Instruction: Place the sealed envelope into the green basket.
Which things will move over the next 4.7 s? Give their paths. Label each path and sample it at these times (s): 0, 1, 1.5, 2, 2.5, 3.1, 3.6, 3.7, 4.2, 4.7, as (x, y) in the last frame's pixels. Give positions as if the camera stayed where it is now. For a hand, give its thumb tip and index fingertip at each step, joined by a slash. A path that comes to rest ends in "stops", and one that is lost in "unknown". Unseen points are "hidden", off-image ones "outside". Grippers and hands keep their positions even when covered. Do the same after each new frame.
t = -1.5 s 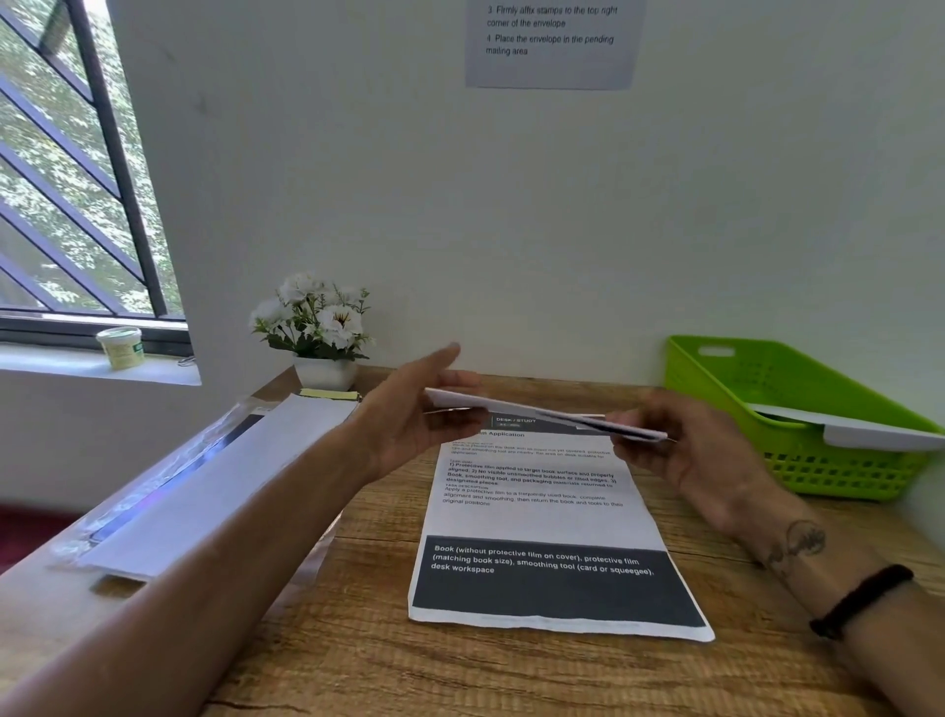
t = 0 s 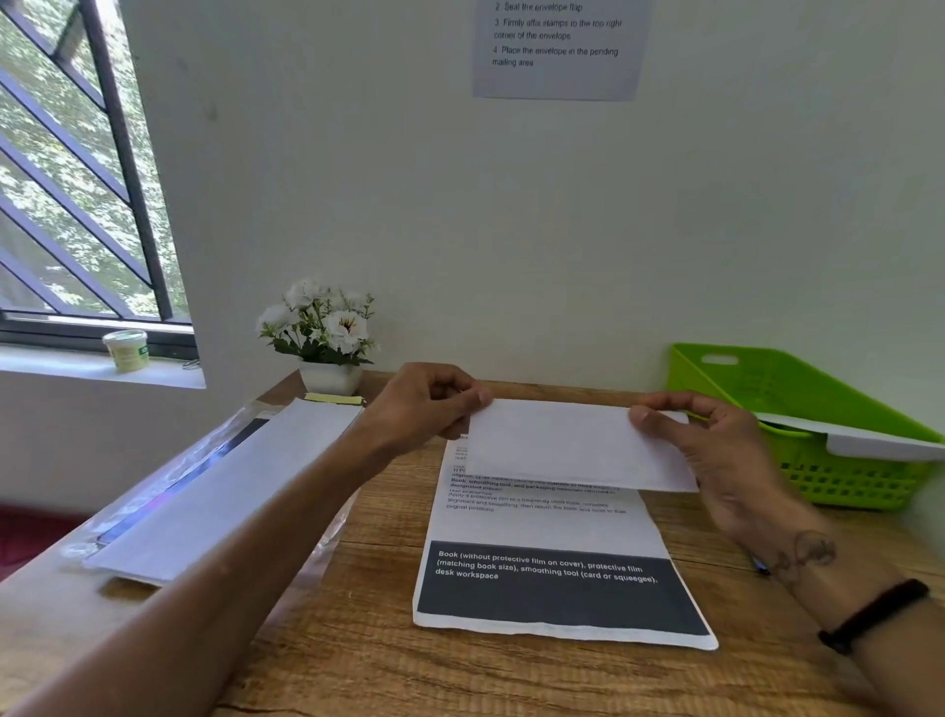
folded white paper: (579, 444) (561, 441) (576, 477) (571, 509) (571, 509) (568, 509) (575, 515) (578, 516) (606, 451) (595, 427)
long white envelope: (236, 483) (236, 483) (236, 483) (236, 483) (190, 502) (294, 494) (373, 490) (372, 488) (335, 474) (340, 478)
left hand: (489, 392)/(485, 402) (482, 398)/(481, 404) (499, 425)/(492, 435) (371, 413)/(314, 401) (362, 415)/(306, 391) (401, 408)/(352, 361) (515, 420)/(488, 380) (494, 400)/(488, 381) (464, 395)/(461, 398) (460, 395)/(457, 400)
right hand: (629, 412)/(641, 403) (643, 411)/(654, 400) (646, 412)/(649, 406) (607, 439)/(602, 433) (602, 453)/(598, 448) (582, 521)/(593, 479) (580, 525)/(609, 492) (585, 522)/(618, 488) (639, 427)/(638, 421) (636, 406)/(639, 401)

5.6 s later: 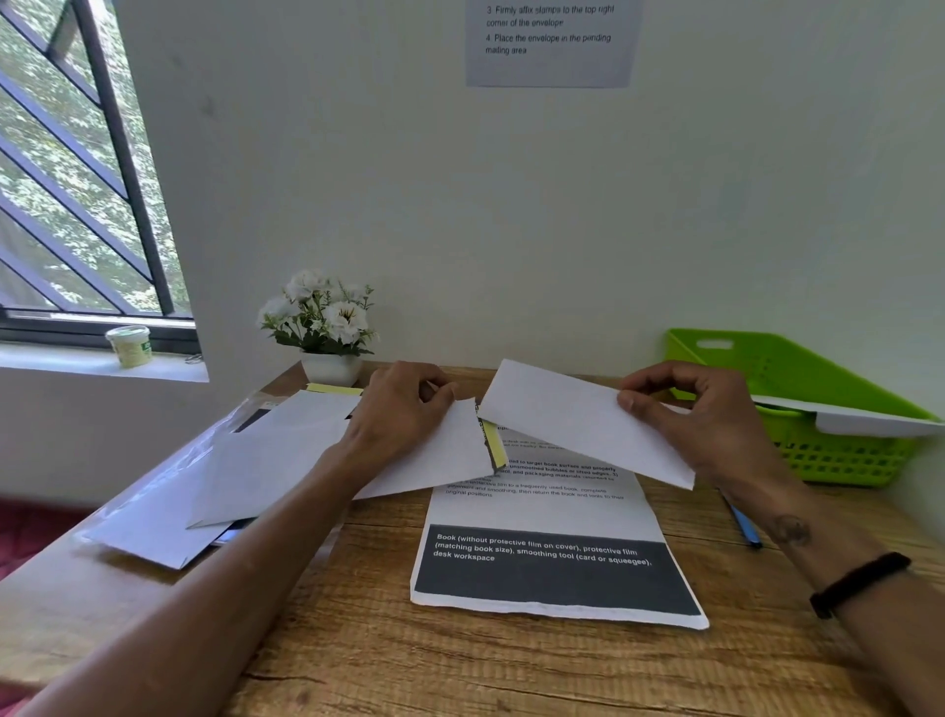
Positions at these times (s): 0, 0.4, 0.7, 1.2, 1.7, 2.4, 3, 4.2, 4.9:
folded white paper: (586, 418) (587, 421) (587, 421) (573, 457) (567, 468) (564, 467) (560, 471) (585, 469) (578, 456)
long white envelope: (344, 461) (346, 457) (347, 457) (320, 488) (314, 492) (320, 497) (318, 501) (371, 478) (352, 486)
left hand: (452, 381)/(452, 382) (450, 377)/(451, 376) (449, 374)/(450, 373) (456, 397)/(455, 404) (415, 550)/(443, 437) (385, 549)/(427, 441) (375, 544)/(425, 439) (490, 482)/(473, 403) (438, 398)/(411, 441)
right hand: (622, 397)/(626, 392) (621, 400)/(626, 393) (624, 398)/(626, 392) (600, 427)/(604, 418) (591, 439)/(595, 433) (592, 439)/(597, 433) (593, 445)/(594, 439) (608, 456)/(600, 438) (611, 449)/(597, 431)

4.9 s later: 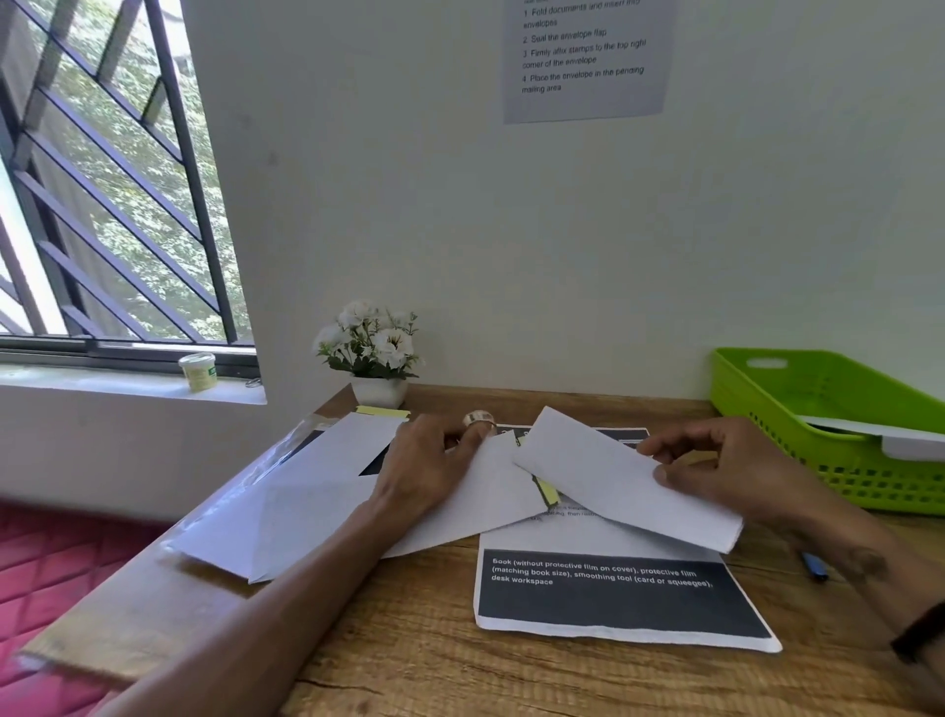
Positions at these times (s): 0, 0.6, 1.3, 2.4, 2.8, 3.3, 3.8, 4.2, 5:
folded white paper: (623, 479) (636, 486) (620, 514) (671, 545) (670, 550) (672, 574) (673, 580) (667, 594) (677, 633)
left hand: (482, 421)/(456, 463) (480, 417)/(478, 440) (496, 436)/(493, 438) (498, 421)/(495, 428) (508, 438)/(501, 441) (518, 437)/(515, 433) (519, 429)/(515, 430) (517, 428)/(513, 430) (528, 427)/(526, 430)
right hand: (657, 472)/(642, 454) (658, 476)/(650, 462) (645, 510)/(630, 487) (606, 481)/(611, 465) (599, 495)/(594, 453) (593, 485)/(591, 479) (587, 498)/(586, 494) (576, 506)/(575, 502) (542, 564)/(589, 527)

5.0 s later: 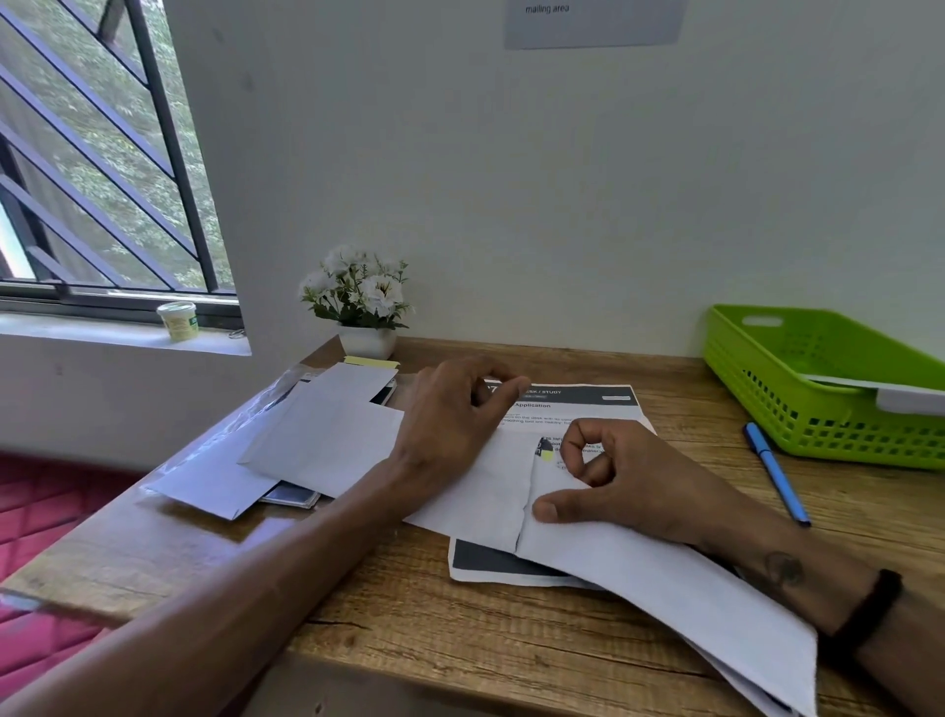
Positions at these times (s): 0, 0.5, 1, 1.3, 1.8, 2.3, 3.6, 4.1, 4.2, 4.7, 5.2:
folded white paper: (664, 574) (608, 499) (558, 457) (533, 458) (525, 438) (546, 423) (629, 390) (622, 387) (622, 387) hidden hidden
long white envelope: (391, 461) (350, 442) (351, 454) (342, 451) (332, 448) (363, 416) (470, 393) (483, 387) (487, 386) (518, 402) (520, 409)
left hand: (522, 375)/(519, 379) (481, 344)/(474, 350) (480, 366)/(475, 377) (471, 360)/(467, 367) (457, 348)/(452, 351) (499, 325)/(486, 336) (539, 433)/(544, 345) (551, 426)/(550, 340) (555, 424)/(553, 339) (579, 440)/(585, 358) (586, 450)/(595, 368)
right hand: (532, 508)/(581, 474) (609, 490)/(587, 448) (583, 435)/(597, 418) (560, 450)/(573, 421) (610, 414)/(619, 398) (618, 398)/(636, 387) (652, 388)/(663, 380) (630, 390)/(639, 387) (625, 393)/(631, 387) (612, 438)/(603, 403) (600, 443)/(608, 401)

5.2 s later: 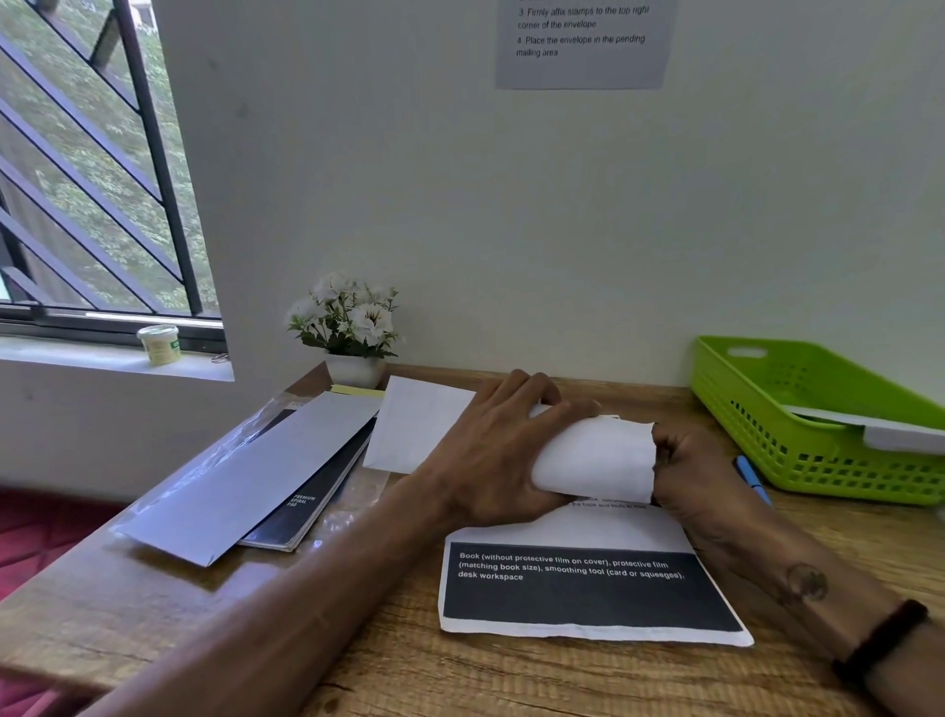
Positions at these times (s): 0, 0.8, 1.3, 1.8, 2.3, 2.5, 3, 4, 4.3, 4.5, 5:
long white envelope: (512, 444) (527, 519) (602, 591) (619, 607) (598, 604) (623, 606) (647, 632) (535, 604) (579, 599) (576, 589) (611, 550)
left hand: (579, 487)/(587, 402) (563, 399)/(553, 385) (566, 445)/(575, 428) (580, 446)/(582, 444) (555, 440)/(566, 420) (554, 440)/(567, 406) (545, 438)/(566, 431) (543, 421)/(536, 448) (548, 421)/(546, 438) (534, 419)/(531, 433) (534, 433)/(520, 420)
right hand: (593, 480)/(602, 438) (635, 421)/(635, 396) (599, 458)/(600, 440) (588, 457)/(598, 449) (606, 464)/(596, 449) (598, 454)/(599, 443) (615, 451)/(615, 426) (602, 440)/(611, 429) (614, 438)/(621, 428) (600, 449)/(603, 427) (607, 461)/(616, 458)

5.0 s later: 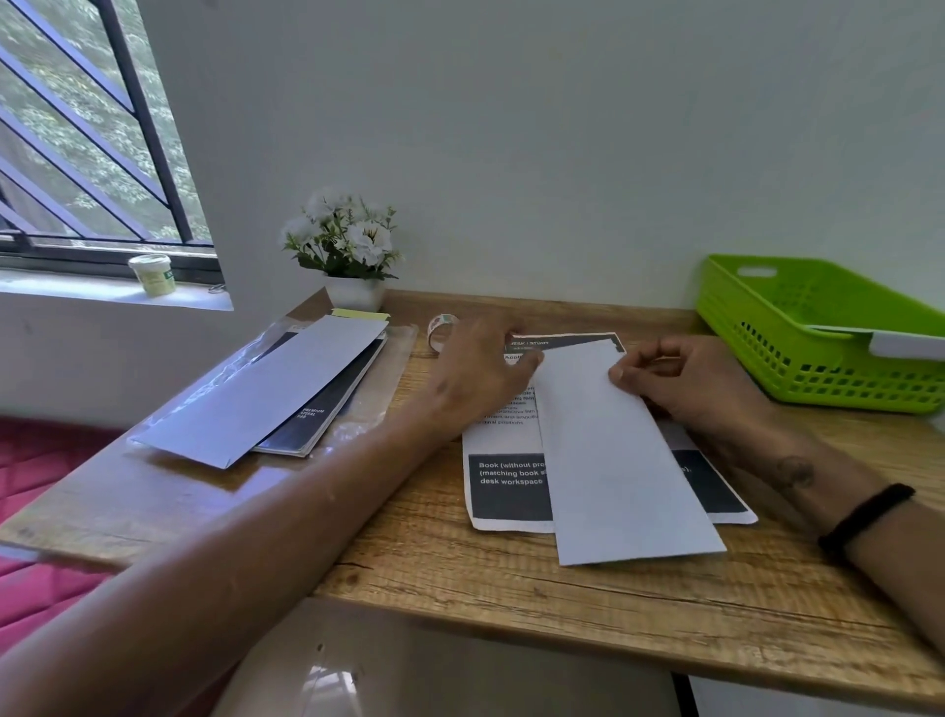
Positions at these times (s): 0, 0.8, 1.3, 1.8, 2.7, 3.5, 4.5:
long white envelope: (613, 446) (616, 440) (582, 448) stops
small tape roll: (443, 333) (443, 333) (483, 332) (530, 331) (540, 345) (532, 346) hidden
left hand: (537, 349)/(524, 338) (540, 370)/(527, 350) (466, 341)/(454, 317) (531, 319)/(530, 312) (530, 341)/(545, 361) (518, 338)/(515, 373) (467, 328)/(448, 310)
right hand: (610, 374)/(619, 371) (547, 431)/(538, 387) (507, 426)/(520, 373) (547, 365)/(569, 335) (559, 350)/(551, 323) (558, 354)/(556, 350) (582, 352)/(585, 344)

